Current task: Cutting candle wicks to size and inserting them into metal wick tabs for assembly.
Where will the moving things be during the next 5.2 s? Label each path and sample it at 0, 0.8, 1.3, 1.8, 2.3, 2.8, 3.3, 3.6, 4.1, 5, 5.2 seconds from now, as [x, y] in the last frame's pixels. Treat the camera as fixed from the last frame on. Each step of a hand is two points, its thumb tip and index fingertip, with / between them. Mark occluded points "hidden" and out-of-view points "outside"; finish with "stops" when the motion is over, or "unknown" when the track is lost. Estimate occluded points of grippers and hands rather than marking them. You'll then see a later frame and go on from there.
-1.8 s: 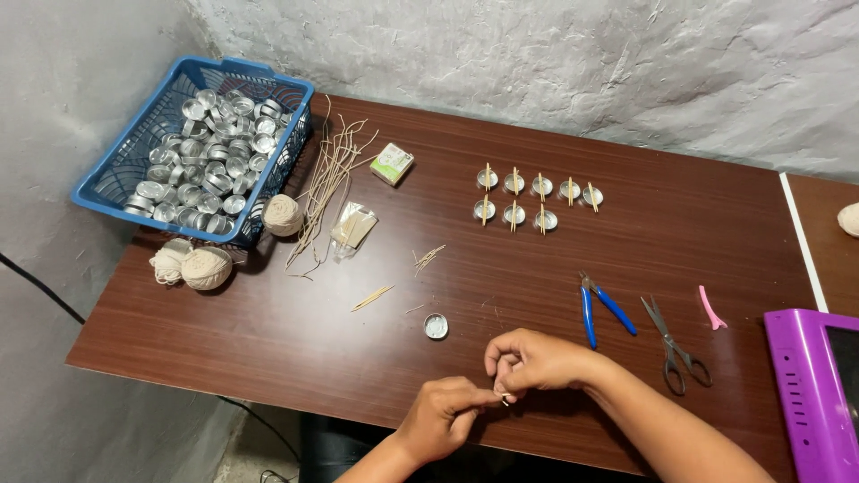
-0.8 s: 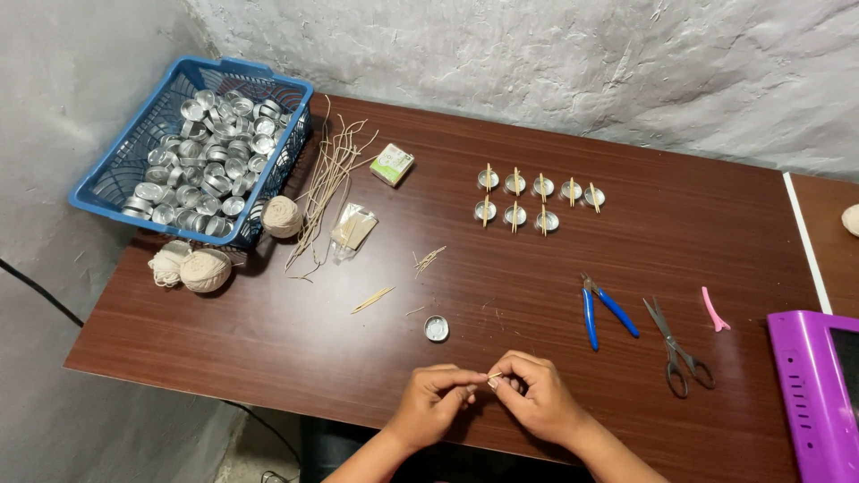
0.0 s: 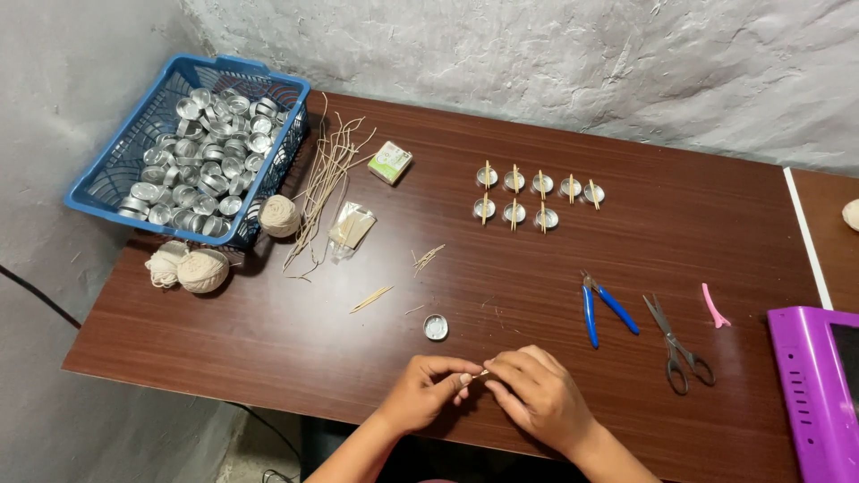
toothpick pair with short wick: [479, 374] [493, 392] [485, 382] [481, 381] [487, 385] [484, 376] [478, 369] [477, 370] [480, 375] stops
left hand: [470, 376]/[482, 373] [469, 399]/[493, 395] [476, 388]/[477, 374] [475, 388]/[473, 384] [474, 391]/[473, 392] [468, 382]/[468, 383] [467, 375]/[471, 357] [468, 376]/[466, 363] [470, 378]/[467, 371] [468, 380]/[461, 376] [468, 381]/[460, 377]
right hand: [488, 381]/[488, 364] [494, 387]/[498, 396] [494, 373]/[491, 375] [487, 386]/[487, 374] [496, 385]/[490, 383] [490, 378]/[489, 365] [486, 381]/[497, 359] [489, 377]/[486, 366] [485, 377]/[483, 375] stops

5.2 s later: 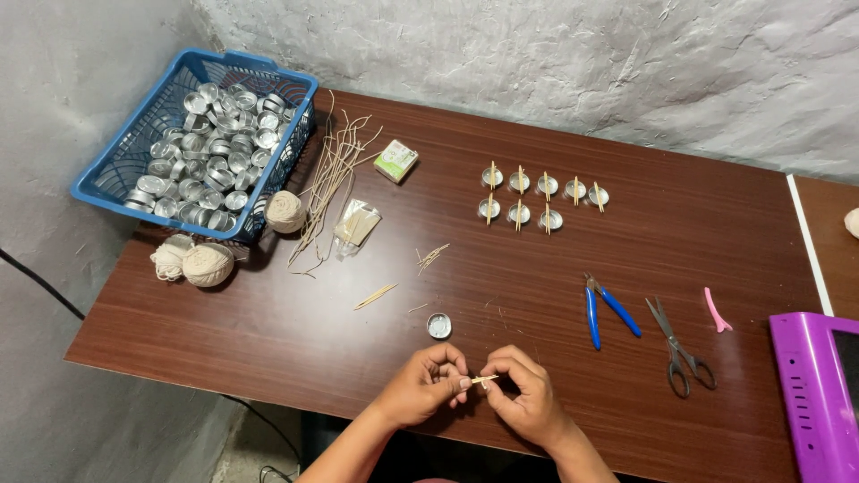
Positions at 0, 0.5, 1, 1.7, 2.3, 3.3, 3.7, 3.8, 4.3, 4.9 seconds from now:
left hand: [471, 380]/[463, 376] [471, 379]/[463, 376] [476, 381]/[468, 380] [482, 383]/[481, 392] [480, 383]/[479, 391] [481, 389]/[480, 395] [481, 389]/[479, 395] [482, 389]/[481, 393] [479, 379]/[482, 379] [477, 378]/[481, 375]

